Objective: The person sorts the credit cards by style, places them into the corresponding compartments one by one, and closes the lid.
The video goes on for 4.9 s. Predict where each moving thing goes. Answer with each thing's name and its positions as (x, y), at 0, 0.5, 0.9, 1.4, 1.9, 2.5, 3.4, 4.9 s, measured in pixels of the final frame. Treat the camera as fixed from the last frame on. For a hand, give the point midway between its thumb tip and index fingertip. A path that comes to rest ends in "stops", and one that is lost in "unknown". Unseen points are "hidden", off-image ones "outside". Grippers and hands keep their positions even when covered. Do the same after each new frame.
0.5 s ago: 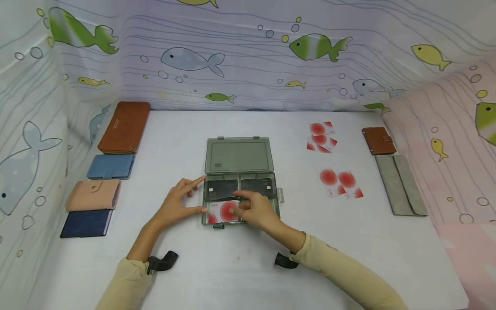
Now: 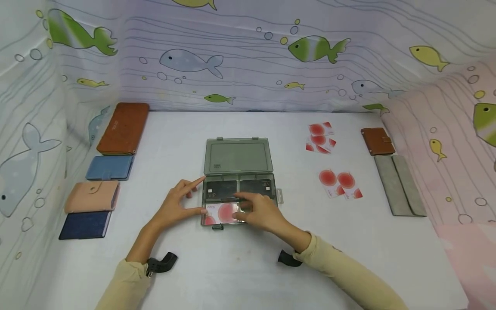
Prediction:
white card with red circles: (331, 183) (331, 183) (331, 183) (331, 182) (330, 180) (316, 180) (268, 203) (257, 212)
right hand: (229, 206) (273, 196) (319, 190) (334, 192) (335, 189) (326, 183) (275, 199) (289, 200)

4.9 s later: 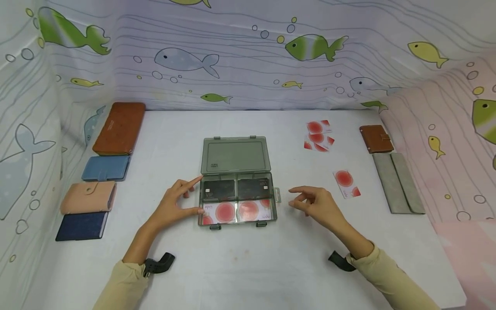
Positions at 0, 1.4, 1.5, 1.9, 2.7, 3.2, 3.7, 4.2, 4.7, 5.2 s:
white card with red circles: (346, 183) (346, 182) (344, 181) (326, 181) (255, 196) (229, 208) (218, 212) stops
right hand: (286, 200) (350, 189) (348, 185) (334, 181) (261, 193) (232, 203) (220, 206) (229, 203) (291, 152) (325, 140)

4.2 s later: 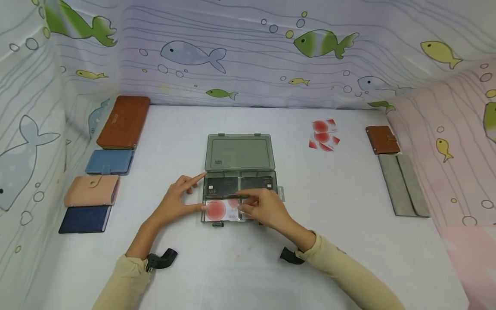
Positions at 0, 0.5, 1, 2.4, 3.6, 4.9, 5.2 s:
white card with red circles: (326, 139) (326, 139) (327, 138) (302, 170) (263, 207) (259, 209) (259, 209)
right hand: (233, 201) (296, 151) (331, 140) (310, 169) (266, 203) (331, 126) (332, 127)

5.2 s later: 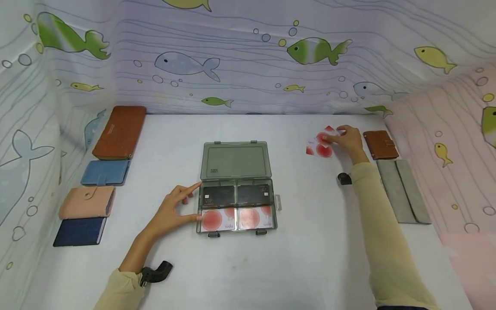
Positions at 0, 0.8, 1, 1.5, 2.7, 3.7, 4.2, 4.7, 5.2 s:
white card with red circles: (326, 136) (326, 141) (329, 143) (326, 154) (268, 208) (253, 219) stops
right hand: (329, 132) (334, 138) (335, 138) (333, 152) (275, 204) (275, 203) (315, 151) (322, 152) (326, 150)

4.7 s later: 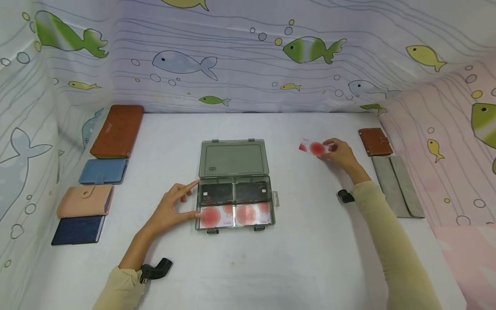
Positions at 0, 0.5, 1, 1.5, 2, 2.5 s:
white card with red circles: (312, 147) (316, 149) (287, 172) (229, 207) (216, 215) (213, 217)
right hand: (318, 150) (323, 147) (292, 170) (233, 202) (220, 209) (217, 210)

